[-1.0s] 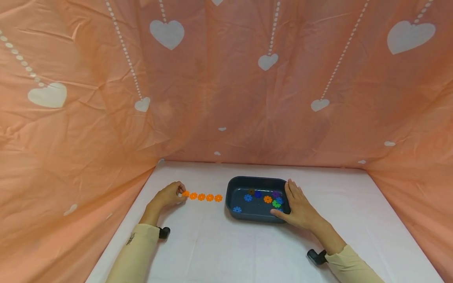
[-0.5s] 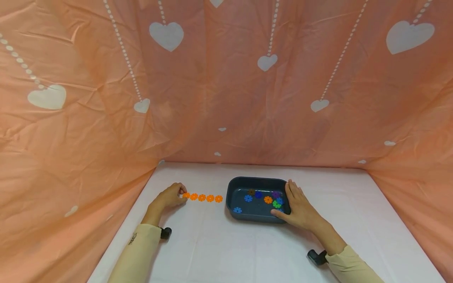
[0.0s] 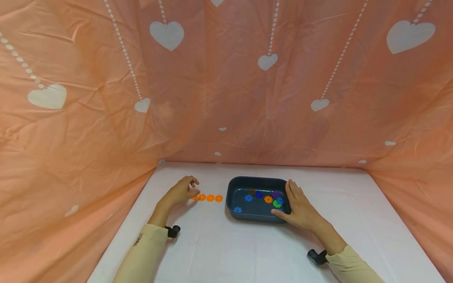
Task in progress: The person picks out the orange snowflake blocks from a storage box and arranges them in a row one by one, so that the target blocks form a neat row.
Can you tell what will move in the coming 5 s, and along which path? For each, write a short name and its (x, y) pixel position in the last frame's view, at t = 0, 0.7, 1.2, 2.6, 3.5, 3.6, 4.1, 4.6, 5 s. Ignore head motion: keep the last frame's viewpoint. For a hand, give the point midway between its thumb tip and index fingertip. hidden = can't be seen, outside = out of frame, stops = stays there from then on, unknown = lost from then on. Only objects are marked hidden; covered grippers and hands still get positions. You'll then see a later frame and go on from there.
orange snowflake block: (268, 200) (268, 200) (268, 200) (269, 200) (260, 190) (258, 188) (245, 184) (229, 182) (214, 183)
left hand: (196, 189) (233, 188) (255, 193) (266, 201) (257, 192) (255, 191) (242, 186) (227, 185) (211, 186)

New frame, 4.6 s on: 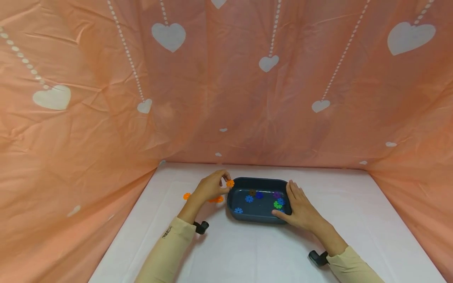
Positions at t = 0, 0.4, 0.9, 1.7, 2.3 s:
orange snowflake block: (230, 183) (215, 184) (196, 188) (179, 195) (179, 195)
left hand: (227, 186) (212, 187) (194, 191) (176, 196) (176, 197)

